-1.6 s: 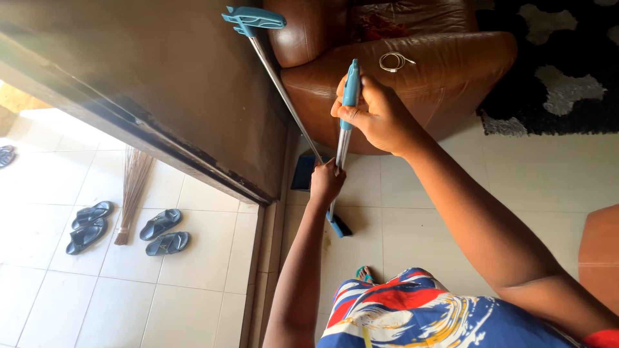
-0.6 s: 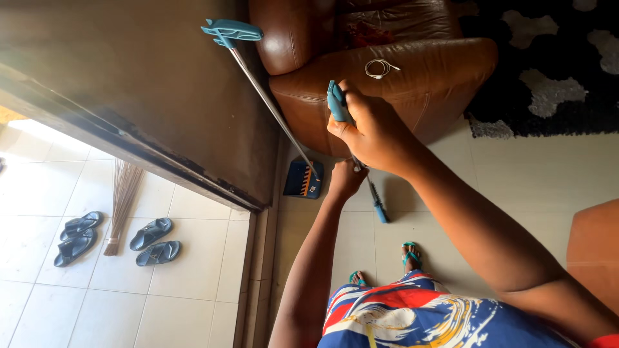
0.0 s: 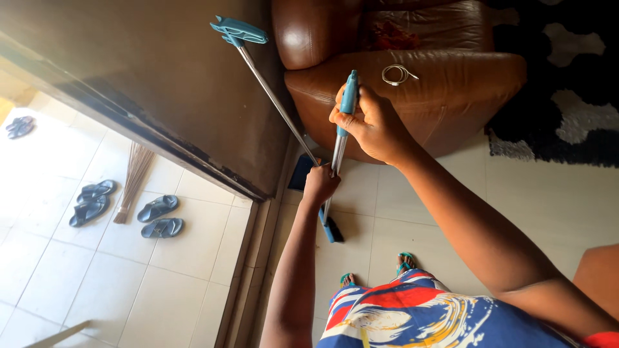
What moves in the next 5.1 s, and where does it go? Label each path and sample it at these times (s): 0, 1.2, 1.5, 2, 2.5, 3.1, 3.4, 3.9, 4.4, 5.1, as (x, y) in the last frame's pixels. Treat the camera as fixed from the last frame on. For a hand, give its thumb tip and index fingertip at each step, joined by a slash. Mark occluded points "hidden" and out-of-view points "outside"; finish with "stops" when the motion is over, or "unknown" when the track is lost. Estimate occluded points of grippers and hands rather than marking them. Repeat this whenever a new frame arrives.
broom with steel pole and blue grip and head: (339, 155) (401, 134) (389, 131) (393, 125) (417, 139) (384, 140) (359, 146) (326, 151) (320, 152) (295, 156)
left hand: (336, 176)/(336, 171) (398, 161)/(394, 156) (378, 161)/(375, 157) (372, 159)/(371, 153) (409, 156)/(406, 149) (381, 160)/(380, 155) (356, 171)/(356, 166) (328, 179)/(325, 173) (335, 175)/(335, 172) (306, 181)/(305, 177)
right hand: (335, 115)/(340, 105) (405, 82)/(413, 70) (408, 74)/(411, 65) (426, 59)/(431, 49) (410, 98)/(402, 59) (384, 95)/(382, 79) (359, 104)/(362, 92) (321, 103)/(322, 93) (286, 107)/(292, 94) (267, 111)/(272, 101)

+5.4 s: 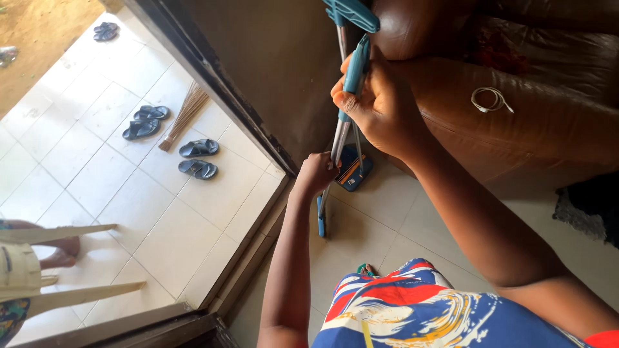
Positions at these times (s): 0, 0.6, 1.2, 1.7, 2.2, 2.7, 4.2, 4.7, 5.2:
broom with steel pole and blue grip and head: (339, 143) (344, 119) (363, 104) (371, 105) (371, 89) (386, 48) (392, 48) (351, 99) (321, 166)
blue long-handled dustpan with orange comb: (343, 53) (343, 53) (343, 53) (343, 53) (343, 53) (348, 91) (333, 198) (361, 272) (367, 336)
left hand: (336, 171)/(338, 165) (355, 149)/(350, 143) (374, 141)/(369, 143) (388, 136)/(378, 137) (380, 137)/(371, 129) (361, 137)/(347, 136) (318, 211)/(321, 215) (350, 271)/(348, 267) (352, 301)/(357, 303)
right hand: (335, 95)/(346, 74) (342, 142)/(343, 126) (369, 122)/(372, 119) (373, 121)/(372, 117) (368, 105)/(370, 106) (379, 74)/(382, 76) (387, 69)/(390, 67) (353, 116)/(351, 109) (321, 176)/(317, 167)

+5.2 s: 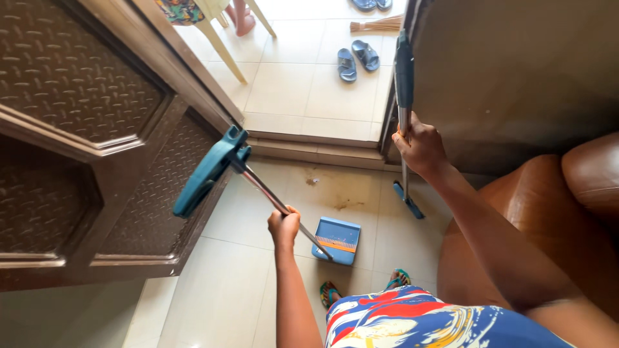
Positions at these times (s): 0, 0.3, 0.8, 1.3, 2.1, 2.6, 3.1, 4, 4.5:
broom with steel pole and blue grip and head: (404, 130) (371, 134) (328, 132) (328, 133) (338, 139) (319, 147) (295, 160) (295, 144) (302, 128)
blue long-handled dustpan with orange comb: (276, 202) (261, 200) (244, 198) (242, 196) (241, 198) (240, 198) (240, 199) (236, 195) (214, 178)
left hand: (293, 211)/(293, 217) (283, 210)/(283, 215) (273, 211)/(277, 211) (271, 210)/(275, 208) (272, 211)/(275, 210) (273, 212)/(276, 211) (272, 213)/(276, 211) (268, 206)/(272, 204) (246, 195)/(251, 195)
right hand: (395, 134)/(402, 127) (363, 135)/(367, 128) (320, 136)/(323, 122) (321, 136)/(327, 131) (333, 152)/(336, 150) (313, 159)/(317, 156) (294, 173)/(298, 171) (290, 166)/(292, 165) (297, 142)/(299, 141)

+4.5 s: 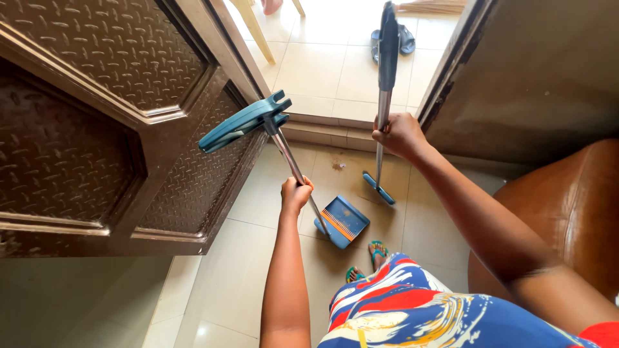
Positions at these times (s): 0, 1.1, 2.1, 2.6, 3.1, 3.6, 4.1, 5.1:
broom with steel pole and blue grip and head: (383, 118) (345, 115) (379, 99) (388, 90) (363, 84) (323, 91) (314, 81) (342, 67)
blue long-handled dustpan with orange comb: (295, 171) (300, 163) (294, 172) (275, 159) (266, 147) (270, 138) (274, 135) (249, 127)
left hand: (307, 189)/(311, 188) (311, 180)/(316, 180) (307, 187)/(312, 183) (289, 175)/(295, 172) (276, 162)/(282, 159) (280, 156)/(283, 155) (280, 153)/(285, 153) (262, 142)/(265, 141)
right hand: (376, 134)/(378, 132) (345, 132)/(349, 131) (370, 112)/(373, 113) (381, 104)/(384, 107) (357, 99)/(360, 100) (318, 104)/(323, 105) (304, 95)/(308, 99) (334, 82)/(338, 82)

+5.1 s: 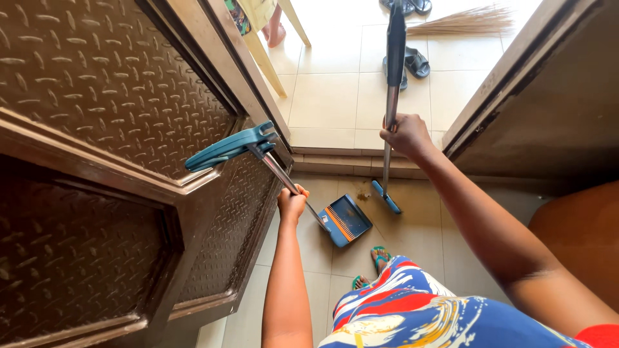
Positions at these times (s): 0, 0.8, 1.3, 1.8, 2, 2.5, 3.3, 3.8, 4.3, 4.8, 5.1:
broom with steel pole and blue grip and head: (390, 116) (359, 122) (347, 120) (355, 107) (355, 104) (345, 113) (339, 104) (334, 115) (320, 130) (310, 124) (316, 119)
blue long-handled dustpan with orange comb: (287, 182) (294, 180) (294, 179) (295, 179) (296, 177) (296, 179) (290, 178) (269, 179) (274, 178) stops
left hand: (302, 197)/(306, 195) (307, 194)/(311, 192) (308, 193)/(311, 191) (309, 193)/(313, 191) (310, 193)/(314, 191) (310, 193)/(314, 191) (304, 193)/(307, 192) (282, 194)/(287, 192) (286, 192)/(289, 191) stops
right hand: (382, 133)/(386, 131) (357, 134)/(362, 133) (344, 138)/(348, 138) (349, 128)/(352, 128) (350, 126)/(354, 125) (346, 129)/(350, 129) (334, 125)/(338, 128) (333, 133)/(337, 131) (318, 144)/(323, 144) (306, 142)/(310, 142) (309, 137)/(313, 138)

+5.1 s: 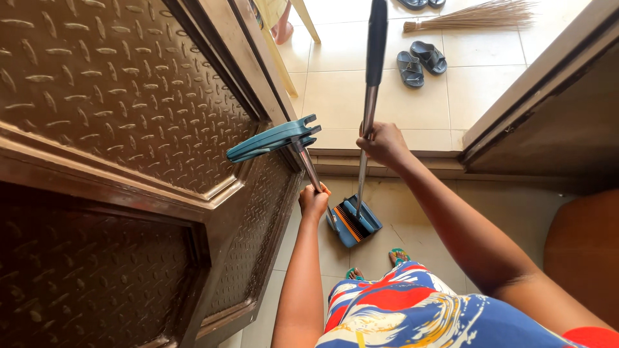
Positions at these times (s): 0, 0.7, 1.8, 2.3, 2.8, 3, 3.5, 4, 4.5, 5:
broom with steel pole and blue grip and head: (368, 121) (381, 112) (377, 110) (379, 109) (364, 130) (363, 127) (361, 118) (404, 108) (455, 101) (529, 86)
blue long-handled dustpan with orange comb: (313, 179) (313, 177) (313, 176) (313, 176) (312, 179) (311, 179) (312, 179) (315, 177) (334, 164) (374, 157)
left hand: (325, 195)/(328, 193) (324, 194)/(327, 193) (325, 195)/(329, 193) (324, 195)/(329, 193) (324, 196)/(329, 194) (323, 196)/(328, 194) (323, 196)/(328, 194) (325, 194)/(330, 192) (343, 183)/(349, 181) (382, 177)/(389, 176)
right hand: (360, 140)/(363, 141) (372, 133)/(377, 132) (366, 129)/(370, 131) (372, 130)/(377, 129) (362, 145)/(370, 145) (361, 145)/(367, 146) (354, 141)/(360, 140) (390, 124)/(394, 127) (439, 116)/(442, 119) (510, 102)/(512, 102)

